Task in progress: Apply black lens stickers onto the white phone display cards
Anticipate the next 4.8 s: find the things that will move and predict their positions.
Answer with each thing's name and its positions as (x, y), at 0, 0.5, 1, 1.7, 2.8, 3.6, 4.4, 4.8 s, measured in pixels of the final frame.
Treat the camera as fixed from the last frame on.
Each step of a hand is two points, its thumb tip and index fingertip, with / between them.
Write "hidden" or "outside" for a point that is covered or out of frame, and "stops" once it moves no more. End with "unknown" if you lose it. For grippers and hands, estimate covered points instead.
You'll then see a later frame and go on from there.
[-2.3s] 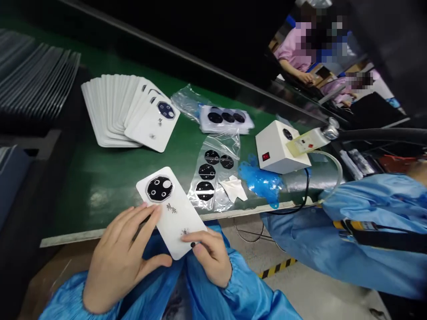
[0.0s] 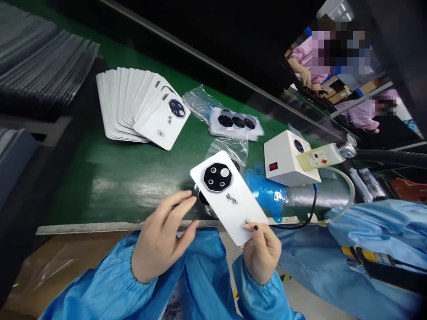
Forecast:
white phone display card: (229, 197) (176, 214) (171, 210) (171, 210) (171, 210) (171, 210) (169, 213) (177, 211)
small black lens sticker: (256, 228) (198, 259) (190, 221) (187, 224) (188, 214) (183, 215) (174, 194) (169, 186)
left hand: (192, 217)/(195, 199) (160, 210)/(163, 198) (179, 226)/(191, 207) (185, 221)/(184, 240) (186, 210)/(186, 229) (182, 213)/(181, 223) (147, 206)/(160, 196) (161, 209)/(167, 198)
right hand: (255, 229)/(242, 228) (198, 262)/(181, 245) (190, 224)/(187, 195) (194, 228)/(184, 214) (194, 216)/(186, 216) (190, 216)/(180, 214) (178, 193)/(173, 193) (170, 183)/(171, 186)

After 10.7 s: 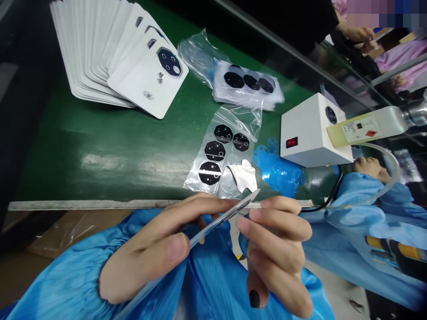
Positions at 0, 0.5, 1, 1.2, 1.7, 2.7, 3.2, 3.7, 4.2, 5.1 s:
white phone display card: (189, 245) (195, 244) (170, 177) (179, 154) (186, 150) (186, 158) (187, 158) (188, 155) (190, 157) (194, 154)
right hand: (271, 294)/(263, 269) (276, 294)/(261, 269) (277, 205)/(255, 182) (272, 176)/(251, 155) (256, 184)/(237, 175) (239, 185)/(229, 171) (244, 169)/(229, 159) (238, 185)/(235, 175) (235, 181)/(231, 171) (232, 178)/(229, 167)

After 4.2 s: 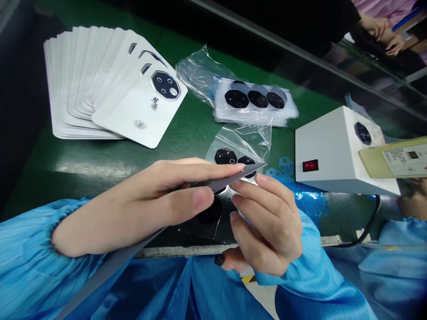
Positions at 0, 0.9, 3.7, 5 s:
white phone display card: (165, 227) (172, 220) (183, 223) (184, 225)
left hand: (220, 191)/(247, 170) (225, 183)/(245, 160) (234, 198)/(267, 166) (234, 202)/(265, 174)
right hand: (228, 261)/(227, 228) (224, 256)/(225, 220) (240, 240)/(232, 208) (251, 247)/(242, 222)

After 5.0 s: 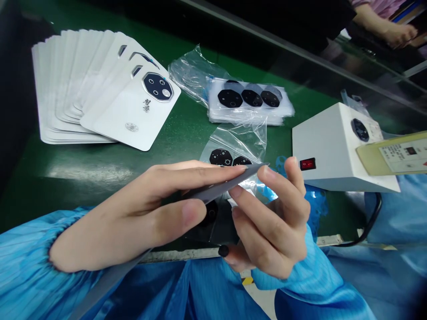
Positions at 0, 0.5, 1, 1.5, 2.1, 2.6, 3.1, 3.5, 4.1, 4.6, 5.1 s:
left hand: (216, 206)/(253, 175) (214, 200)/(247, 169) (212, 206)/(249, 169) (217, 205)/(256, 170) (215, 202)/(251, 174) (212, 193)/(252, 173) (214, 199)/(258, 178) (214, 201)/(252, 176) (209, 196)/(244, 171) (204, 188)/(239, 167) (207, 187)/(237, 175)
right hand: (238, 253)/(234, 226) (234, 250)/(230, 218) (233, 249)/(230, 218) (233, 248)/(227, 218) (215, 230)/(220, 207) (228, 256)/(222, 236) (225, 253)/(219, 231) (225, 254)/(220, 233) (208, 241)/(212, 213) (208, 237)/(215, 217) (239, 238)/(227, 219)

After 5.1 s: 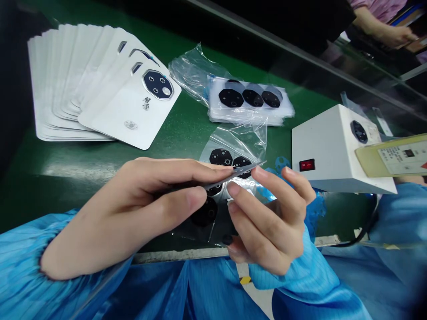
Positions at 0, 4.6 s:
white phone display card: (163, 228) (163, 238)
left hand: (210, 187)/(240, 175) (213, 195)/(250, 187)
right hand: (240, 239)/(228, 220) (243, 257)/(227, 232)

